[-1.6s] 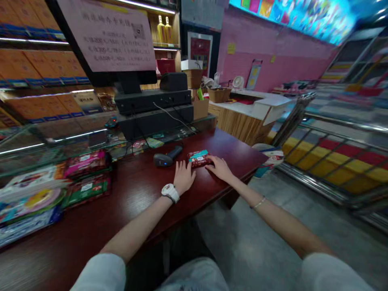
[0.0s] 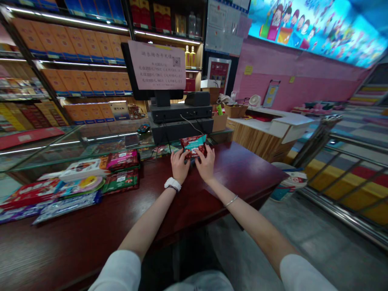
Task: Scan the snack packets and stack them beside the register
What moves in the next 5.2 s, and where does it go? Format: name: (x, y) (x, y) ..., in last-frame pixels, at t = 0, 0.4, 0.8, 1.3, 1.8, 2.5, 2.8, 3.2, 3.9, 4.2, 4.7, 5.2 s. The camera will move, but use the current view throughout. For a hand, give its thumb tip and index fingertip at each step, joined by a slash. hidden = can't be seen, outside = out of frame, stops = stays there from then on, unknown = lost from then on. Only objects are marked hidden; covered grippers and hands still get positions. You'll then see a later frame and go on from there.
red and teal snack packet: (194, 145) (166, 146) (153, 152) (155, 156) (154, 159) (155, 158) (153, 161) (155, 159) (155, 160) (154, 160) (152, 156) (149, 153)
left hand: (187, 159)/(188, 152) (160, 159)/(160, 152) (147, 167)/(149, 161) (143, 168)/(150, 161) (152, 168)/(158, 163) (150, 168)/(156, 163) (145, 168)/(151, 164) (150, 167)/(148, 157) (153, 167)/(151, 163) (149, 167)/(149, 162) (152, 166)/(149, 163) (149, 166)/(149, 165)
right hand: (198, 157)/(195, 150) (171, 156)/(168, 149) (160, 162)/(155, 155) (166, 160)/(161, 158) (159, 164)/(156, 164) (160, 165)/(154, 164) (162, 164)/(156, 160) (163, 161)/(159, 159) (163, 160)/(161, 155) (163, 161)/(160, 153) (162, 163)/(158, 157) (159, 167)/(153, 165)

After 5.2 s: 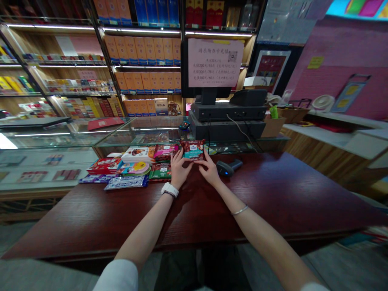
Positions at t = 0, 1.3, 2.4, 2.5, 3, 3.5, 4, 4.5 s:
red and teal snack packet: (193, 150) (190, 152) (198, 162) stops
left hand: (191, 162)/(191, 161) (182, 163)/(185, 156) (190, 167)/(199, 156) (189, 168)/(199, 156) (191, 169)/(193, 153) (192, 173)/(195, 164) stops
right hand: (200, 166)/(194, 162) (199, 169)/(191, 165) (202, 157)/(201, 157) (202, 157)/(200, 158) (196, 170)/(193, 159) (199, 173)/(195, 164) (198, 172)/(192, 162) (221, 166)/(219, 154)

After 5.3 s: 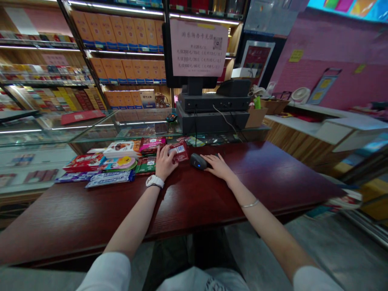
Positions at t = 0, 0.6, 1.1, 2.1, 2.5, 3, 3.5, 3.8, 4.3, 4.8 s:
red and teal snack packet: (179, 152) (177, 151) (178, 151) (178, 152) (179, 153) (182, 155) (182, 155) (186, 156) (186, 155) (163, 160)
black handheld barcode scanner: (202, 162) (202, 158) (199, 160) (200, 157) (208, 156) (209, 159) (208, 159) (212, 159) stops
left hand: (176, 162)/(176, 154) (174, 160)/(174, 153) (174, 161)/(175, 154) (175, 162)/(176, 155) (176, 162)/(178, 155) (177, 163)/(180, 156) (179, 163)/(181, 156) (181, 164)/(187, 157) (183, 159)/(188, 152) (161, 169)/(167, 167)
right hand: (205, 168)/(201, 155) (204, 164)/(201, 153) (201, 167)/(201, 160) (203, 164)/(202, 150) (211, 161)/(208, 148) (212, 164)/(207, 151) (210, 158)/(207, 147) (195, 157)/(191, 145) (192, 155)/(188, 155) (169, 166)/(168, 168)

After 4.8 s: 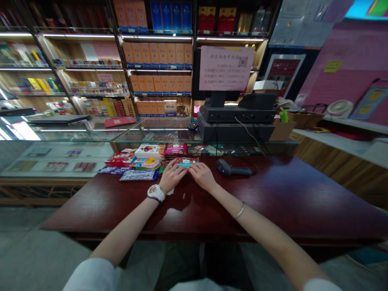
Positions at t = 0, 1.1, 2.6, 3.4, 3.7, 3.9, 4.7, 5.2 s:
red and teal snack packet: (187, 163) (170, 164) (174, 162) stops
left hand: (184, 172)/(189, 171) (168, 175)/(174, 171) (204, 172)/(206, 165) (207, 178)/(208, 173) (207, 178)/(207, 172) (208, 178)/(208, 172) (207, 178)/(209, 175) (175, 163)/(178, 160)
right hand: (191, 171)/(189, 172) (178, 175)/(173, 171) (193, 143)/(193, 142) (197, 162)/(201, 163) (201, 164)/(202, 166) (202, 165)/(203, 167) (205, 161)/(208, 162) (196, 164)/(195, 162)

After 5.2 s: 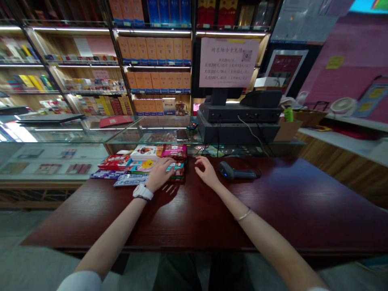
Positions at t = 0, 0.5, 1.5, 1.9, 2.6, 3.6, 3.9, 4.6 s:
red and teal snack packet: (175, 167) (168, 170) (169, 170) (168, 169) (169, 168) (171, 169) (185, 160) (203, 157)
left hand: (173, 168)/(176, 164) (164, 172)/(160, 160) (168, 179)/(165, 167) (167, 178)/(166, 168) (169, 174)/(166, 166) (174, 175)/(170, 167) (184, 168)/(180, 157) (199, 168)/(197, 163)
right hand: (196, 168)/(195, 166) (175, 176)/(178, 159) (178, 184)/(175, 170) (179, 182)/(175, 168) (177, 174)/(178, 168) (182, 173)/(182, 168) (193, 168)/(193, 163) (209, 168)/(206, 162)

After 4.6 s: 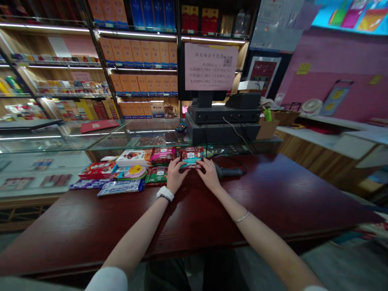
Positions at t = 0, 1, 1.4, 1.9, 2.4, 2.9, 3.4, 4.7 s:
red and teal snack packet: (192, 158) (193, 160) (192, 164) (193, 166) (193, 167) stops
left hand: (188, 169)/(187, 164) (184, 169)/(188, 165) (186, 166)/(188, 163) (185, 173)/(191, 159) (183, 171)/(190, 158) (184, 174)/(189, 158) (186, 177)/(190, 166) (187, 178)/(189, 170)
right hand: (198, 168)/(195, 162) (203, 167)/(198, 162) (200, 166)/(197, 161) (200, 163)/(199, 162) (199, 165)/(197, 160) (198, 174)/(191, 159) (200, 176)/(193, 164) (224, 165)/(222, 156)

